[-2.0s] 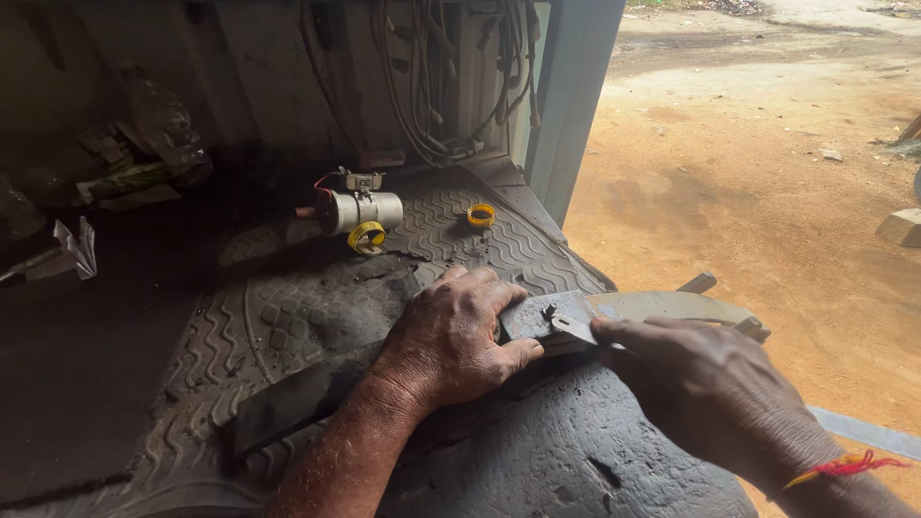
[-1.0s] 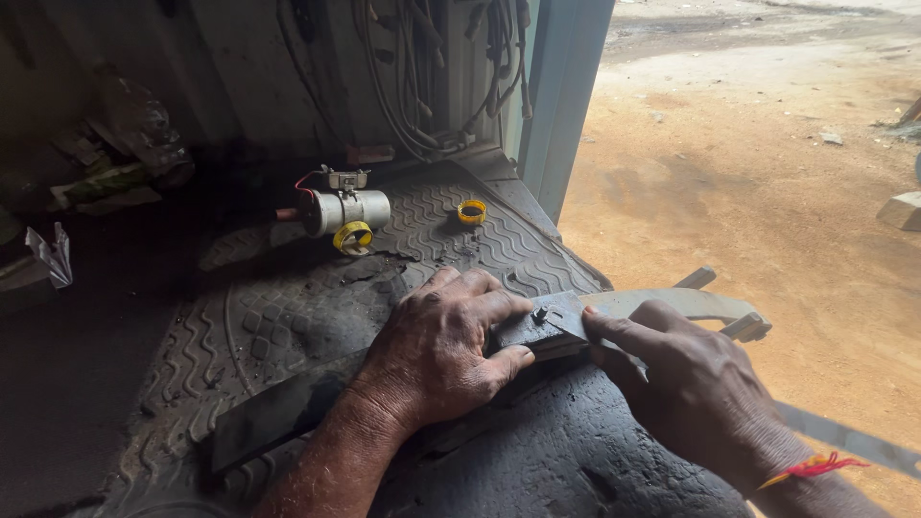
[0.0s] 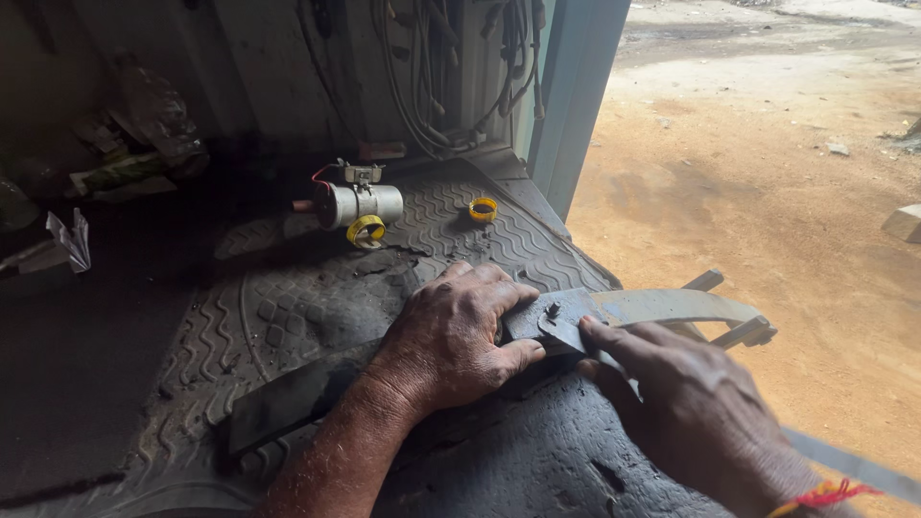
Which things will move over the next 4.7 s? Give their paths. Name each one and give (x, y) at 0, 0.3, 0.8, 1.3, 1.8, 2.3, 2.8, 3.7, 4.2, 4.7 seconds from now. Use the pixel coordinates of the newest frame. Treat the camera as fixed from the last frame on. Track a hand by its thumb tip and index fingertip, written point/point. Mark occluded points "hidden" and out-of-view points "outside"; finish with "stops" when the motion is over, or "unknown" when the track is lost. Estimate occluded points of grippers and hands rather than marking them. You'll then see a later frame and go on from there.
flat metal hacksaw blade: (817, 452) (795, 460) (841, 419) (816, 430) (788, 438) (817, 416) (814, 434) (801, 427) (804, 420) (790, 424)
left hand: (541, 353)/(528, 295) (539, 354)/(527, 296) (539, 352)/(539, 307) (537, 351)/(538, 301) (539, 354)/(534, 298) (540, 356)/(541, 309) (537, 355)/(534, 300) (536, 354)/(539, 310) (536, 352)/(545, 288) (531, 358)/(552, 297)
right hand: (580, 362)/(575, 319) (573, 356)/(583, 334) (616, 347)/(621, 337) (607, 346)/(597, 319) (591, 358)/(593, 336) (604, 339)/(603, 319) (600, 357)/(591, 333) (600, 334)/(592, 310) (602, 364)/(594, 337) (593, 362)/(589, 327)

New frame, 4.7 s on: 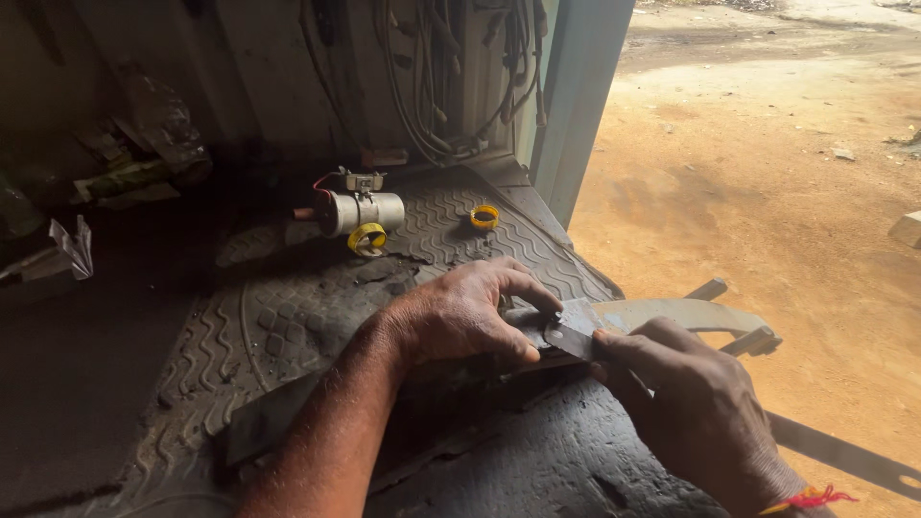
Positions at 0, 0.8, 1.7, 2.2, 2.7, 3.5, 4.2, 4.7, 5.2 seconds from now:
flat metal hacksaw blade: (799, 437) (807, 465) (809, 457) (806, 456) (791, 452) (798, 456) (818, 471) (574, 300) (582, 304)
small dark metal nut: (555, 317) (562, 314) hidden hidden hidden (459, 285) hidden hidden hidden
left hand: (533, 366)/(555, 305) (558, 328)/(561, 306) (578, 326)/(544, 311) (572, 330)/(567, 311) (501, 224)/(478, 234) (459, 297)/(447, 278) (541, 376)/(508, 325) (544, 361)/(509, 319) (541, 364)/(505, 320)
right hand: (597, 371)/(593, 335) (613, 355)/(607, 337) (618, 356)/(626, 336) (615, 360)/(619, 333) (605, 354)/(618, 334) (618, 353)/(636, 330) (600, 341)/(575, 297) (599, 325)/(577, 288) (603, 318)/(577, 287)

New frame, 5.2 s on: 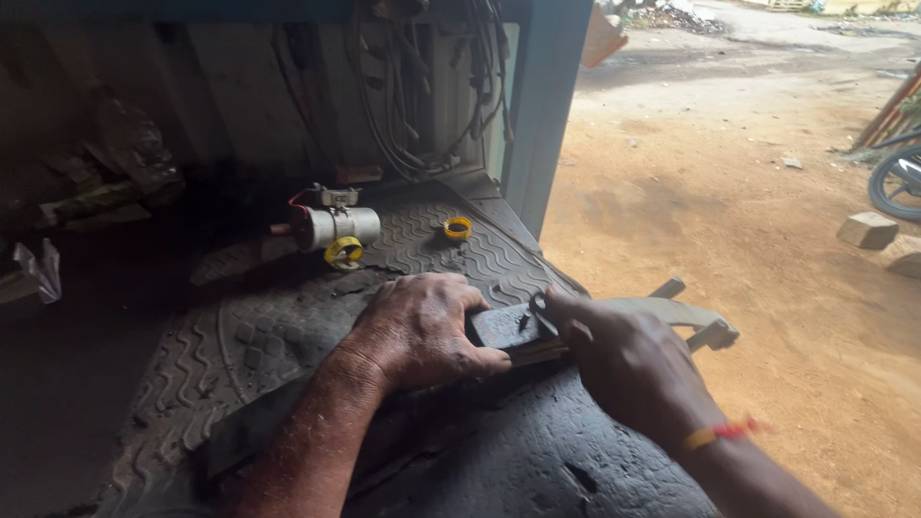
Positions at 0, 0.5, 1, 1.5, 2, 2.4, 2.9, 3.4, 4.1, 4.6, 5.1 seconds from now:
flat metal hacksaw blade: (544, 309) (555, 311) (527, 309) (527, 314) (532, 333) (536, 345) (526, 332) (529, 346) (582, 308) (723, 358) (678, 304)
right hand: (564, 322)/(539, 293) (589, 335)/(570, 310) (554, 321)/(528, 298) (559, 330)/(528, 296) (589, 379)/(560, 329) (586, 373)/(557, 343) (587, 355)/(571, 369) (575, 376)/(569, 378) (621, 316)/(597, 310) (561, 319)/(538, 304) (544, 312)/(511, 295)

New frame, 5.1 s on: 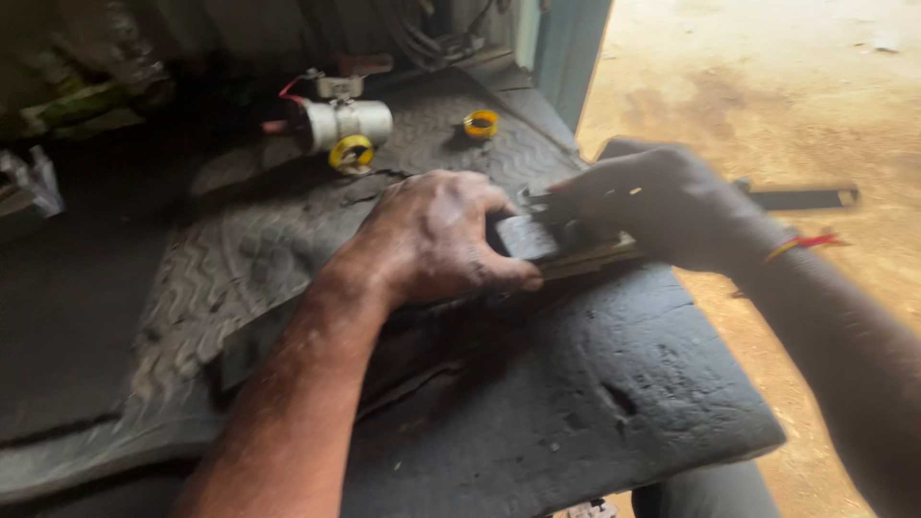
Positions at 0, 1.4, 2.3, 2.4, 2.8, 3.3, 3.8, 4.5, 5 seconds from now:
flat metal hacksaw blade: (763, 200) (679, 144) (701, 125) (662, 138) (742, 233) (741, 304) (726, 300) (735, 322) (747, 255)
dark dirty rag: hidden hidden (400, 152) (422, 159) (528, 280) hidden hidden (579, 338) (585, 308)
left hand: (533, 287)/(507, 243) (547, 300)/(512, 228) (255, 10)/(346, 8) (253, 3)/(388, 11) (398, 19)/outside (399, 120)/(306, 35) (479, 198)/(381, 88) (456, 279)/(369, 155) (467, 327)/(389, 197)
right hand: (586, 216)/(547, 195) (556, 217)/(530, 214) (465, 176)/(464, 58) (423, 216)/(417, 86) (527, 274)/(543, 270) (561, 338)/(575, 321) (560, 333)/(570, 312) (569, 364)/(573, 338) (576, 303)/(580, 278)

